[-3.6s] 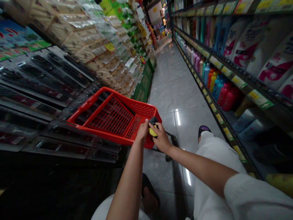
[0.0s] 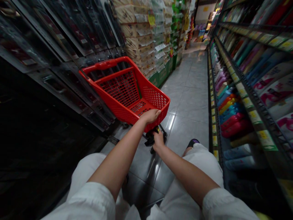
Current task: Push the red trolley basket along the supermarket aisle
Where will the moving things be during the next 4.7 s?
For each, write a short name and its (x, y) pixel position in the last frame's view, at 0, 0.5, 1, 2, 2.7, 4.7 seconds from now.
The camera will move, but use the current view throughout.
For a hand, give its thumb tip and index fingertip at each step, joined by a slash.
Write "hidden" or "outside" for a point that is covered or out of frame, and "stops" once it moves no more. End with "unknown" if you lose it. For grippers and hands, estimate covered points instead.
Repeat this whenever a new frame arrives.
dark grey and yellow cleaning cloth: (155, 133) (155, 131) (158, 123) (163, 114) (157, 121) (166, 120)
left hand: (161, 110)/(160, 115) (161, 110)/(159, 115) (161, 110)/(160, 116) (141, 112)/(138, 118) (150, 110)/(146, 117) (156, 109)/(153, 113)
right hand: (153, 131)/(154, 127) (150, 132)/(151, 127) (155, 126)/(160, 116) (160, 117)/(160, 109) (158, 124)/(156, 114) (165, 118)/(167, 112)

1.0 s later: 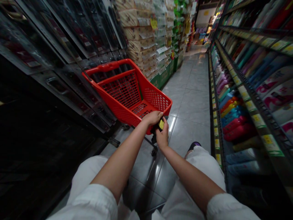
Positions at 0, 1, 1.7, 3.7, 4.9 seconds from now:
dark grey and yellow cleaning cloth: (160, 125) (165, 117) (160, 123) (168, 123) (168, 128)
left hand: (164, 113)/(162, 118) (143, 114)/(140, 121) (152, 113)/(148, 119) (158, 111)/(155, 115) (154, 109)/(151, 112)
right hand: (157, 129)/(162, 119) (162, 120)/(162, 112) (161, 127)/(159, 117) (167, 121)/(169, 115) (167, 125)/(171, 122)

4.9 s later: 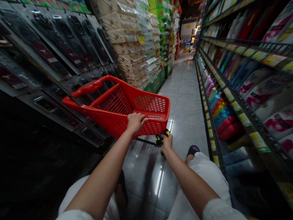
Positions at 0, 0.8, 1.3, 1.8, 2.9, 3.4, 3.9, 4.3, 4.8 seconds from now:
red shopping trolley: (125, 112) (124, 116) (121, 117) (120, 116) (118, 119) stops
dark grey and yellow cleaning cloth: (164, 136) (180, 120) (167, 124) (173, 117) (160, 127) (166, 126) (158, 126) (179, 119) (160, 121)
left hand: (148, 118)/(145, 121) (154, 119)/(151, 123) (152, 119)/(150, 122) stops
right hand: (163, 133)/(166, 129) (178, 120)/(183, 114) (168, 131)/(164, 118) (174, 120)/(170, 111) (157, 131)/(162, 119) (168, 131)/(165, 119) (159, 131)/(155, 119) (177, 121)/(178, 110) (162, 128)/(158, 116)

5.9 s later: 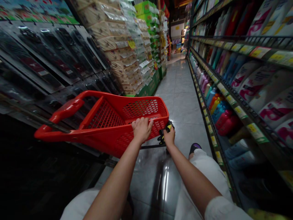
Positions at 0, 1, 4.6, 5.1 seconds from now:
red shopping trolley: (113, 126) (113, 129) (109, 138) (109, 137)
left hand: (152, 121)/(148, 123) (147, 120)/(144, 123) (139, 127)/(137, 130) (139, 126)/(138, 129)

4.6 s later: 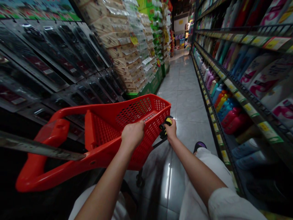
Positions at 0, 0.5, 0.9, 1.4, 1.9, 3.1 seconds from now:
dark grey and yellow cleaning cloth: (167, 124) (165, 126) (159, 121) (154, 128) (165, 112) (164, 117)
left hand: (143, 125)/(141, 128) (143, 124)/(141, 127) (144, 124)/(142, 127) (143, 124)/(142, 126) (142, 127)/(143, 128) (149, 123)/(144, 128)
right hand: (165, 126)/(167, 121) (164, 127)/(166, 122) (157, 124)/(157, 115) (155, 128)/(152, 119) (166, 117)/(161, 108) (162, 122)/(161, 111)

